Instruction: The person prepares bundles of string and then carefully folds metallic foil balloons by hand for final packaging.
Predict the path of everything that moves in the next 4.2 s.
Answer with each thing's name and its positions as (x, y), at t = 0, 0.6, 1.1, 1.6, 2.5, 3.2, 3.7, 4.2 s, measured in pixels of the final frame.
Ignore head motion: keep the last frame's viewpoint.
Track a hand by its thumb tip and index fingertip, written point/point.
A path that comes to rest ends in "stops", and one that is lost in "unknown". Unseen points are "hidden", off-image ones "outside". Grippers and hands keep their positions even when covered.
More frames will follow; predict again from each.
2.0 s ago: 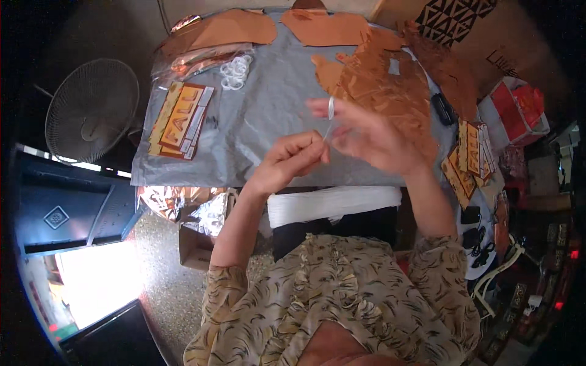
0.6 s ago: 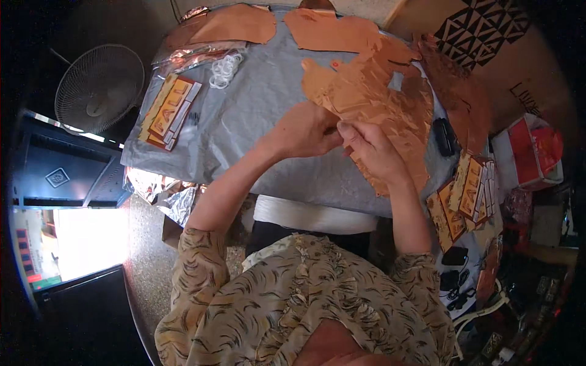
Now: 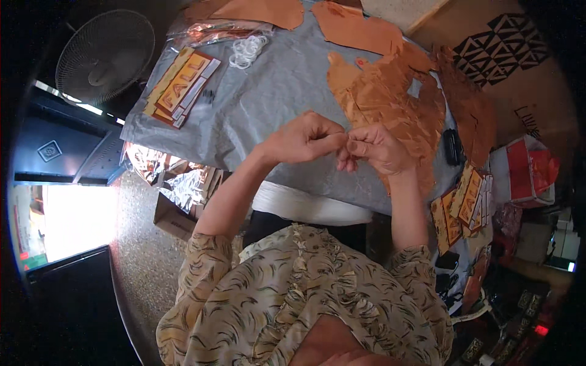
small white string bundle: (348, 133) (322, 146) (331, 178) (264, 141) hidden hidden hidden hidden
large crinkled copper foil balloon: (394, 105) (394, 105) (394, 105) (394, 105) (386, 124) (376, 121) (338, 125) (337, 123)
left hand: (341, 141)/(325, 153) (308, 152)/(319, 137) (320, 183)/(321, 176) (274, 139)/(271, 134) (222, 59)/(222, 49) (328, 131)/(341, 122) (327, 164)/(331, 131) (316, 160)/(296, 127)
right hand: (351, 143)/(344, 157) (328, 148)/(323, 164) (336, 182)/(326, 188) (381, 156)/(371, 143) (418, 201)/(421, 193) (373, 196)/(384, 172) (377, 138)/(385, 115) (383, 75)/(394, 63)

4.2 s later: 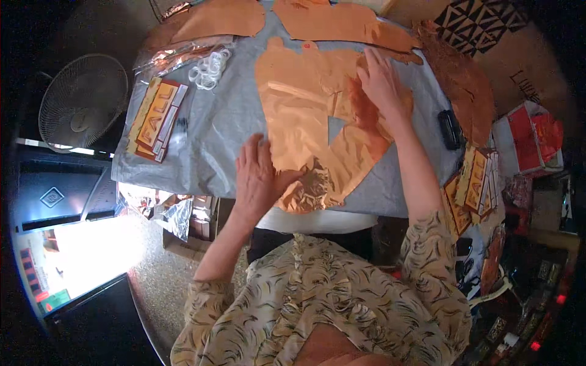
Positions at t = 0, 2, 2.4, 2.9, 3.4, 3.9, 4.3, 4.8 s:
large crinkled copper foil balloon: (320, 124) (334, 127) (337, 127) (331, 129) (328, 132) (330, 127) stops
left hand: (299, 172)/(271, 142) (290, 145)/(287, 124) (291, 142)/(291, 117) (293, 140)/(290, 117) (292, 140)/(290, 116) (292, 133)/(294, 111) unknown
right hand: (359, 65)/(368, 49) (338, 130)/(341, 102) (347, 136)/(350, 106) (340, 142)/(337, 113) (333, 148)/(334, 118) (335, 141)/(335, 112) (334, 145)/(334, 116) (335, 149)/(334, 116)

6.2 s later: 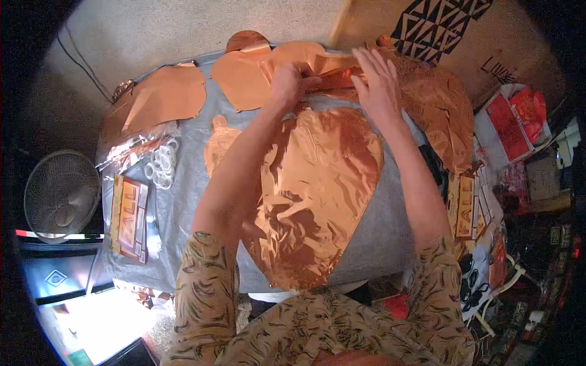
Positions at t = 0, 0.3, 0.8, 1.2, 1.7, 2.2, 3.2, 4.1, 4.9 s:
smooth copper foil balloon: (307, 70) (296, 67) (293, 69) (336, 155) (332, 218) (328, 231) (318, 221) (293, 232) (288, 238)
left hand: (319, 84)/(312, 80) (324, 93)/(333, 82) (261, 64)/(263, 57) (275, 81)/(288, 92) (278, 120)/(268, 98) (271, 214)/(271, 202) (274, 223)/(271, 207) (269, 215)/(265, 196) (266, 213)/(264, 197)
right hand: (355, 77)/(356, 54) (346, 52)/(347, 48) (410, 60)/(409, 52) (395, 203)/(390, 198) (326, 233)/(323, 205) (320, 215)/(316, 190) (326, 198)/(324, 177) (305, 213)/(303, 191) (300, 215)/(297, 195)

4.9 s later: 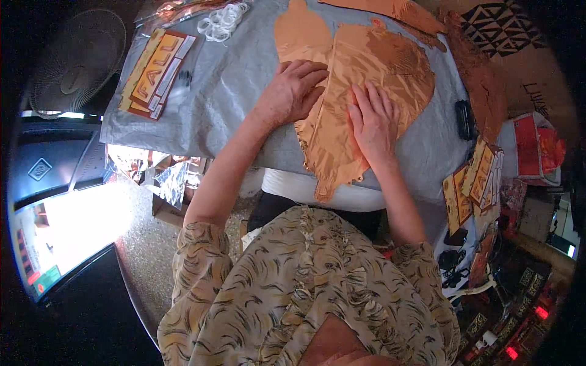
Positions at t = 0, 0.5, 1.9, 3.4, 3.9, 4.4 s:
large crinkled copper foil balloon: (315, 102) (313, 102) (306, 90) (342, 98) (351, 101) (351, 100)
smooth copper foil balloon: (364, 99) (365, 99) (369, 98) (385, 97) stops
left hand: (321, 91)/(326, 75) (320, 91)/(328, 74) (310, 66)/(287, 53) (335, 77)/(350, 63) (338, 80)/(354, 62) (340, 97)/(354, 63)
right hand: (353, 106)/(357, 86) (351, 107)/(356, 87) (349, 107)/(356, 90) (351, 109)/(359, 94) (334, 153)/(330, 134) (325, 178)/(310, 164)

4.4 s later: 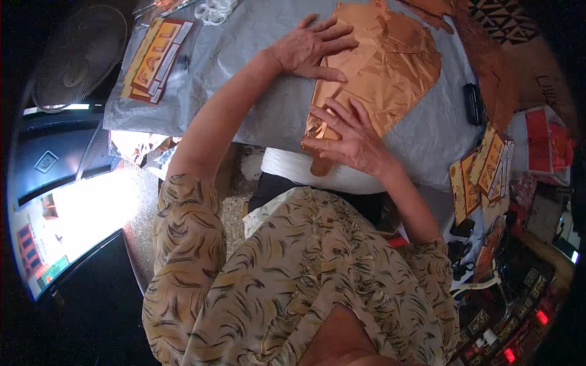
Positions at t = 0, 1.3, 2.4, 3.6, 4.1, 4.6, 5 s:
large crinkled copper foil balloon: (354, 81) (357, 82) (365, 79) (365, 85) stops
left hand: (340, 75)/(354, 41) (328, 136)/(343, 82) (364, 62)/(365, 31) (366, 65)/(376, 42) (369, 64)/(380, 42) stops
right hand: (324, 157)/(308, 143) (361, 70)/(361, 53) (384, 55)/(385, 45) outside (402, 65)/(400, 45) (383, 63)/(392, 41) (378, 65)/(388, 40)

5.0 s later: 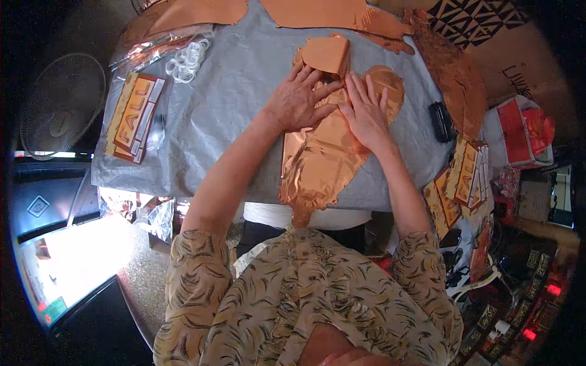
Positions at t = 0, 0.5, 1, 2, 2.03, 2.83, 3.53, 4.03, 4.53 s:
left hand: (335, 106)/(342, 81) (337, 105)/(332, 71) (312, 79)/(313, 53) (328, 100)/(338, 83) (328, 101)/(339, 84) (327, 98)/(336, 83) (327, 99)/(335, 81) stops
right hand: (343, 103)/(350, 76) (341, 103)/(348, 75) (341, 102)/(346, 77) (350, 57)/(347, 44) (349, 56)/(347, 43) (350, 66)/(351, 46) (343, 93)/(344, 56) (350, 60)/(353, 39) (387, 106)/(400, 113)

